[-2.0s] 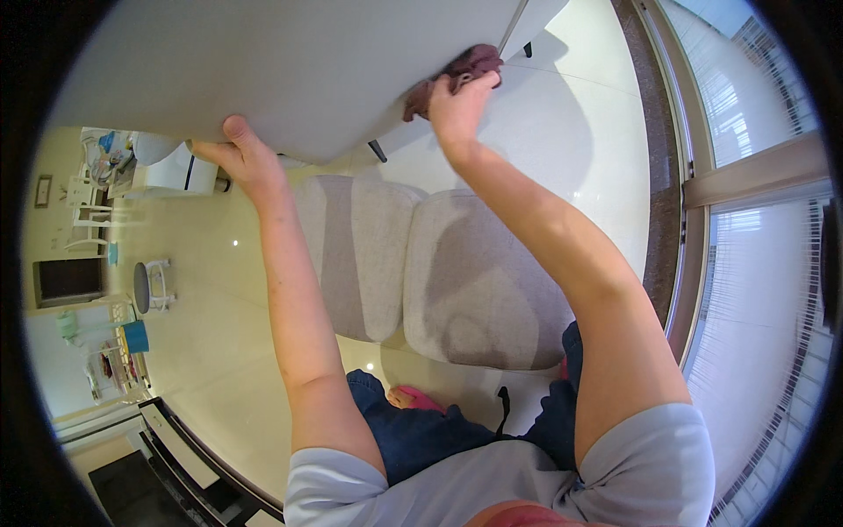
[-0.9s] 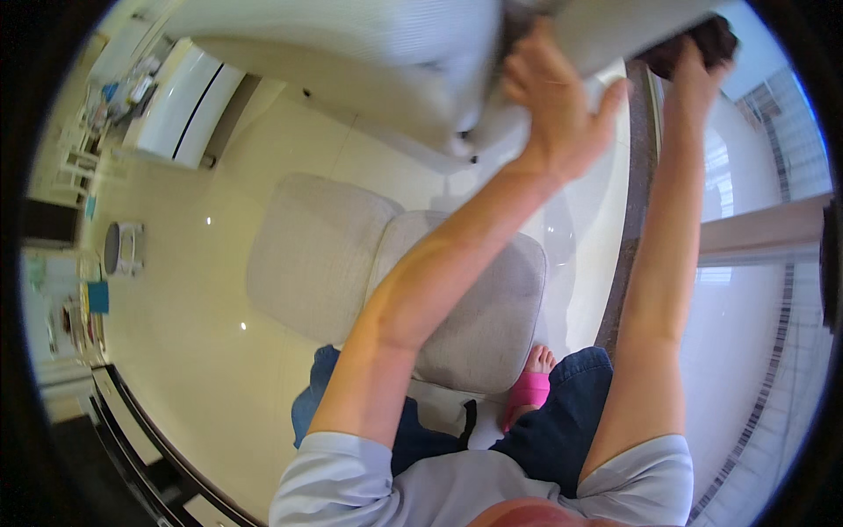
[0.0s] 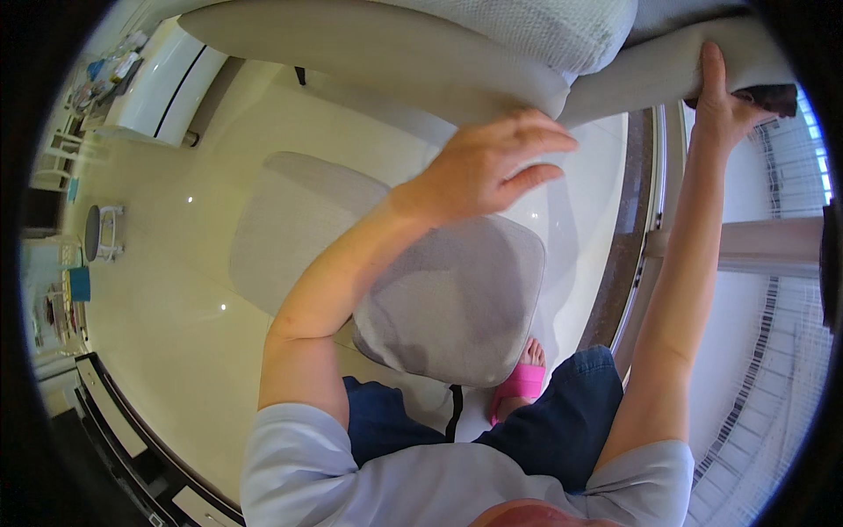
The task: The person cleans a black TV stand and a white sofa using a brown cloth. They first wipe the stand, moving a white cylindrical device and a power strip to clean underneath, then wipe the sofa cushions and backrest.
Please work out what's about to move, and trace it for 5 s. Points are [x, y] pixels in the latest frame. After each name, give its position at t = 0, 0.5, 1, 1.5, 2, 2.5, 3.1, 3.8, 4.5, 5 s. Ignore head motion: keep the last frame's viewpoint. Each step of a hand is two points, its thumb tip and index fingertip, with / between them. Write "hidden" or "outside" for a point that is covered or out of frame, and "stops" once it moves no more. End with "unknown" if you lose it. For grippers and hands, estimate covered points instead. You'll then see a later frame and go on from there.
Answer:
brown cloth: [767, 100] [609, 200] [602, 254] [658, 243] hidden hidden hidden [808, 153] hidden hidden
grey padded stool: [306, 227] [305, 237] [366, 220] [436, 208] [399, 221] stops
grey padded stool: [450, 298] [450, 298] [524, 266] [578, 257] [567, 235] stops
left hand: [550, 177]/[570, 149] [254, 193]/[251, 205] [307, 176]/[319, 193] [374, 161]/[370, 186] [307, 46]/[276, 48] [382, 66]/outside [366, 20]/outside [439, 44]/outside [272, 79]/[285, 15] unknown
right hand: [696, 42]/[768, 70] [599, 200]/[606, 192] [587, 243]/[591, 235] [657, 234]/[664, 229] unknown

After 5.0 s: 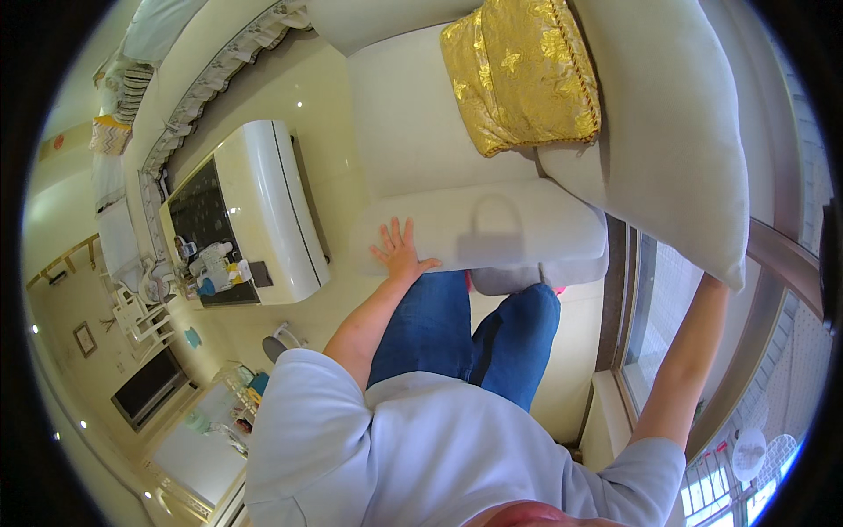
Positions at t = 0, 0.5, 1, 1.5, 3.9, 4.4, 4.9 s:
brown cloth: hidden hidden [496, 215] [467, 219] outside outside outside
right hand: [716, 160]/[727, 148] [721, 177]/[735, 170] [476, 217]/[492, 210] [451, 223]/[468, 209] outside outside outside

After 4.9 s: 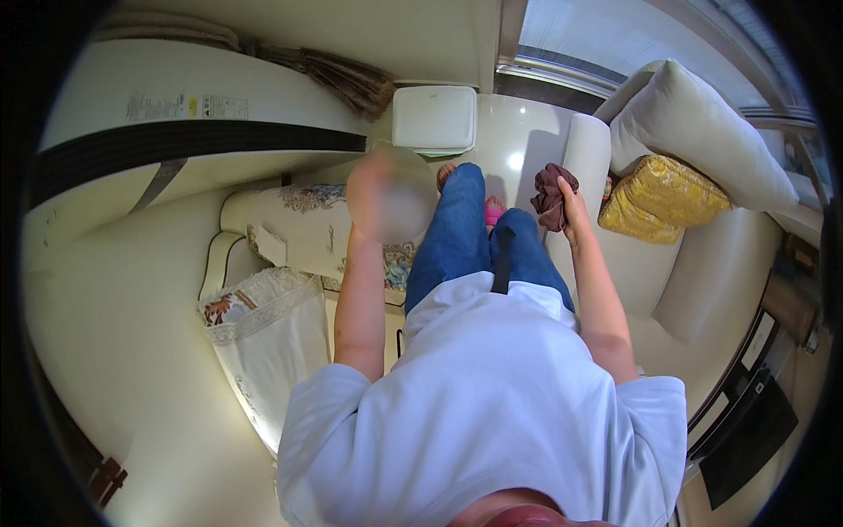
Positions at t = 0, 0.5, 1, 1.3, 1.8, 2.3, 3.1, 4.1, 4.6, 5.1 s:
brown cloth: [551, 195] [541, 175] [535, 166] [535, 178] [537, 196] [573, 268] [567, 280] [549, 174] [551, 179] [558, 191]
gold patterned cushion: [661, 199] [661, 199] [661, 199] [661, 199] [661, 199] [663, 198] [662, 198] [645, 190] stops
left hand: [387, 160]/[386, 161] [398, 124]/[397, 128] [405, 122]/[401, 126] [402, 120]/[395, 118] [456, 112]/[457, 104] [645, 161]/[649, 146] [646, 167]/[663, 154] [552, 175]/[547, 165] [553, 192]/[551, 182] [564, 199]/[557, 189]
right hand: [559, 176]/[551, 173] [551, 158]/[541, 157] [546, 147]/[538, 149] [549, 158]/[541, 161] [552, 184]/[545, 182] [588, 267]/[580, 261] [585, 281]/[575, 275] [535, 182]/[558, 176] [571, 204]/[593, 196] [572, 206]/[597, 202]

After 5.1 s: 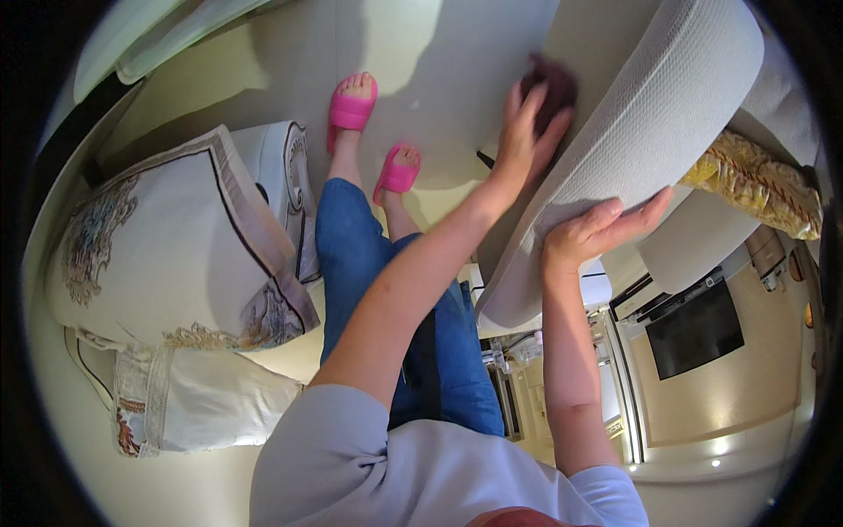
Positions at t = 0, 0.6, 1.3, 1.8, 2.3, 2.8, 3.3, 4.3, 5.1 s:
brown cloth: [551, 90] [523, 102] [479, 194] [425, 305] [503, 308] [494, 198] [503, 223] [518, 268] [460, 419]
left hand: [565, 113]/[549, 82] [541, 100]/[530, 82] [488, 184]/[485, 171] [436, 283]/[439, 268] [512, 320]/[525, 297] [558, 206]/[576, 198] [552, 204]/[573, 202] [562, 258]/[570, 232] [476, 429]/[473, 392]
right hand: [617, 197]/[670, 191] [607, 198]/[653, 179] [548, 147]/[552, 133] [469, 307]/[477, 300] [506, 307]/[508, 289] [510, 196]/[506, 185] [605, 206]/[604, 198] [531, 267]/[528, 256] [499, 439]/[506, 393]

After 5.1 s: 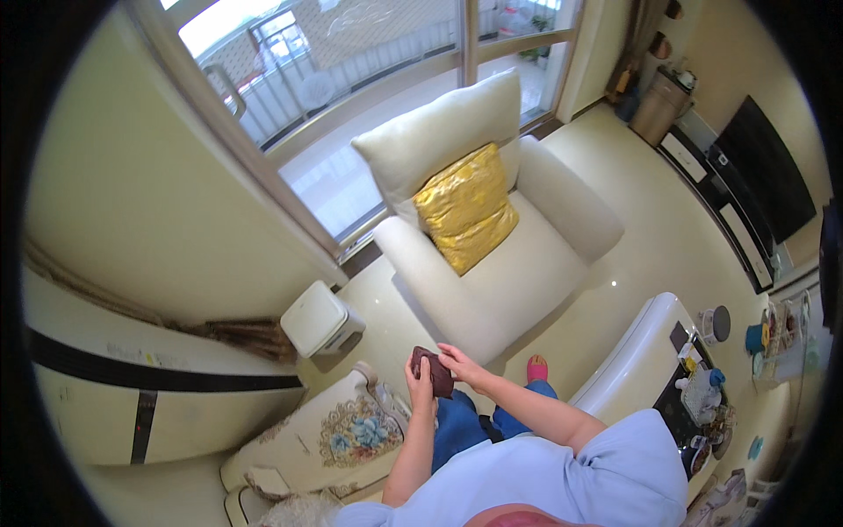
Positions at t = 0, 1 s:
brown cloth: [433, 372] [656, 233]
left hand: [426, 358]/[420, 350] [659, 235]/[646, 221]
right hand: [440, 355]/[439, 345] [663, 223]/[655, 220]

